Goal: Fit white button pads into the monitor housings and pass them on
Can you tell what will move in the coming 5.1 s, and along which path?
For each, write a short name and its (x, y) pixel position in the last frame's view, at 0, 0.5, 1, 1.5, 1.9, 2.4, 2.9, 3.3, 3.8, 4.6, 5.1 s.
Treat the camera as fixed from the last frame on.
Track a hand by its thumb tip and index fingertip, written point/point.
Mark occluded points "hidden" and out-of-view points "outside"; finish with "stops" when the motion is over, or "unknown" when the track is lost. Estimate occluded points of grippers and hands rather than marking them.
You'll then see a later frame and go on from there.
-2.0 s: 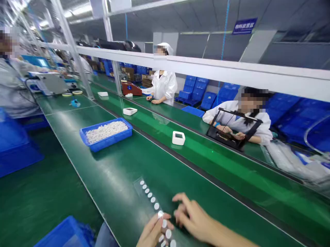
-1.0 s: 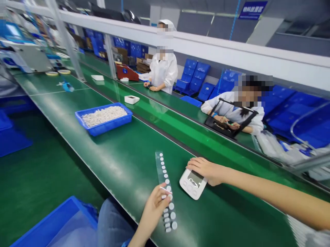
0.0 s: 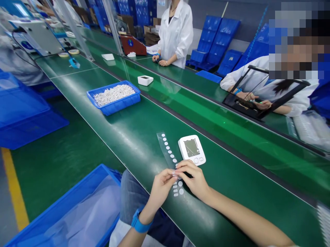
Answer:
clear strip of white button pads: (171, 162) (172, 159) (174, 161) (175, 160) (175, 162) (176, 160) (171, 160) (171, 158) (170, 160) (171, 159) (178, 160)
white monitor housing: (192, 150) (192, 150) (192, 150) (192, 150) (192, 150) (192, 150) (192, 150) (192, 150) (192, 150) (194, 151) (197, 146)
left hand: (180, 176)/(178, 176) (178, 175)/(177, 172) (179, 175)/(178, 173) (179, 175)/(178, 173) (179, 176)/(178, 172) (181, 177)/(179, 168) (179, 177)/(178, 175) (177, 173)/(177, 168) (176, 173)/(175, 167) (178, 173)/(177, 169) (181, 172)/(183, 171)
right hand: (178, 171)/(176, 173) (187, 169)/(186, 172) (191, 161)/(192, 163) (190, 162)/(192, 163) (191, 160)/(193, 159) (187, 162)/(189, 162) (178, 173)/(175, 174) (200, 156)/(200, 159) (200, 158)/(202, 160) (200, 158)/(202, 151) (204, 144)/(199, 140)

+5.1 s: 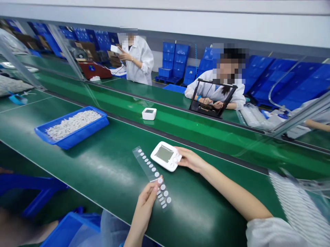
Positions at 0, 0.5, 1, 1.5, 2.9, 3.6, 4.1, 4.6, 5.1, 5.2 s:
clear strip of white button pads: (154, 175) (155, 178) (154, 175) (152, 174) (140, 172) (152, 173) stops
white monitor housing: (166, 156) (199, 118) (199, 119) (199, 119) hidden hidden hidden hidden hidden hidden
white monitor housing: (149, 114) (149, 114) (150, 116) (149, 127) (175, 172) stops
left hand: (158, 186)/(162, 184) (156, 187)/(162, 185) (155, 184)/(163, 182) (159, 190)/(158, 178) (154, 186)/(156, 183) (154, 188)/(157, 192) stops
right hand: (177, 151)/(172, 148) (199, 116)/(203, 114) (155, 118)/(165, 114) (157, 134)/(161, 116) (156, 189)/(155, 194) (175, 185)/(176, 188) stops

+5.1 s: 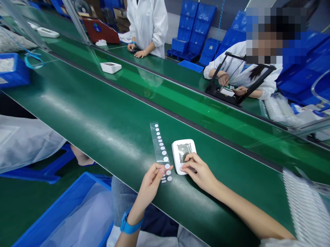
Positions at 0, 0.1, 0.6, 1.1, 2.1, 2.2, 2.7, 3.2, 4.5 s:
left hand: (164, 168)/(165, 172) (164, 169)/(166, 172) (165, 168)/(166, 172) (166, 169)/(168, 169) (177, 179)/(177, 170) (176, 179)/(176, 169) (168, 174)/(164, 165) (168, 175)/(164, 165) (173, 174)/(174, 175)
right hand: (184, 167)/(183, 170) (184, 167)/(183, 170) (184, 167)/(183, 170) (181, 168)/(184, 168) (179, 177)/(177, 179) (179, 176)/(177, 179) (195, 164)/(195, 167) (195, 164)/(196, 168) (194, 164)/(191, 154)

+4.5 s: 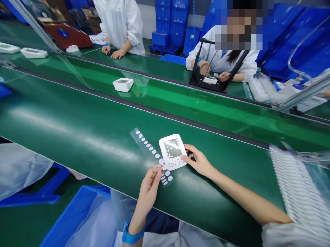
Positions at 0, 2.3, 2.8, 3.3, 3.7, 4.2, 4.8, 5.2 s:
clear strip of white button pads: (153, 154) hidden (143, 160) (148, 156) (145, 152) stops
white monitor housing: (173, 152) (294, 133) stops
white monitor housing: (123, 84) (133, 94) (180, 147) (173, 145) (175, 143) stops
right hand: (182, 158)/(179, 148) (136, 98)/(143, 85) (191, 137)/(167, 140) (179, 143)/(172, 139) (161, 171)/(157, 172) (161, 170)/(157, 173) (174, 153)/(174, 156) (174, 154)/(175, 156)

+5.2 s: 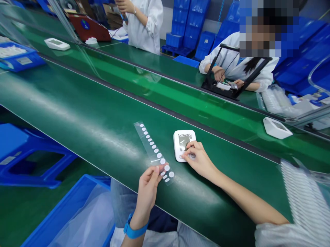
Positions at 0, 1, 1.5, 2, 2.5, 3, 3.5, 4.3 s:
clear strip of white button pads: (155, 152) (157, 152) (156, 153) (156, 153) (156, 154) (157, 154) (164, 149) (156, 154)
white monitor housing: (185, 145) (185, 145) (185, 145) (185, 145) (185, 145) (185, 145) (186, 145) (205, 90)
left hand: (159, 166)/(163, 170) (163, 167)/(165, 165) (166, 169)/(168, 165) (162, 168)/(163, 167) (162, 170)/(163, 167) (162, 171)/(163, 168) (173, 167)/(174, 169) (165, 168)/(168, 171)
right hand: (183, 155)/(184, 158) (181, 156)/(183, 153) (173, 173)/(169, 174) (181, 178)/(180, 179) (193, 155)/(195, 157) (194, 154)/(197, 150) (193, 154)/(191, 145) (201, 89)/(204, 88)

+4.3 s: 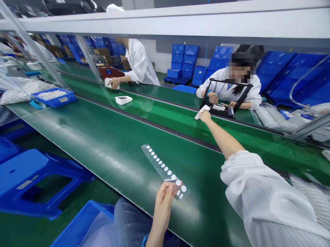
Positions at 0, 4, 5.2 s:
clear strip of white button pads: (164, 170) (132, 158) (142, 163)
white monitor housing: (202, 113) hidden (261, 146)
white monitor housing: (124, 100) (124, 100) (182, 171)
left hand: (173, 183)/(176, 187) (143, 171)/(147, 173) (151, 173)/(154, 176)
right hand: (199, 112)/(201, 111) (129, 134)/(129, 135) (175, 157)/(186, 156)

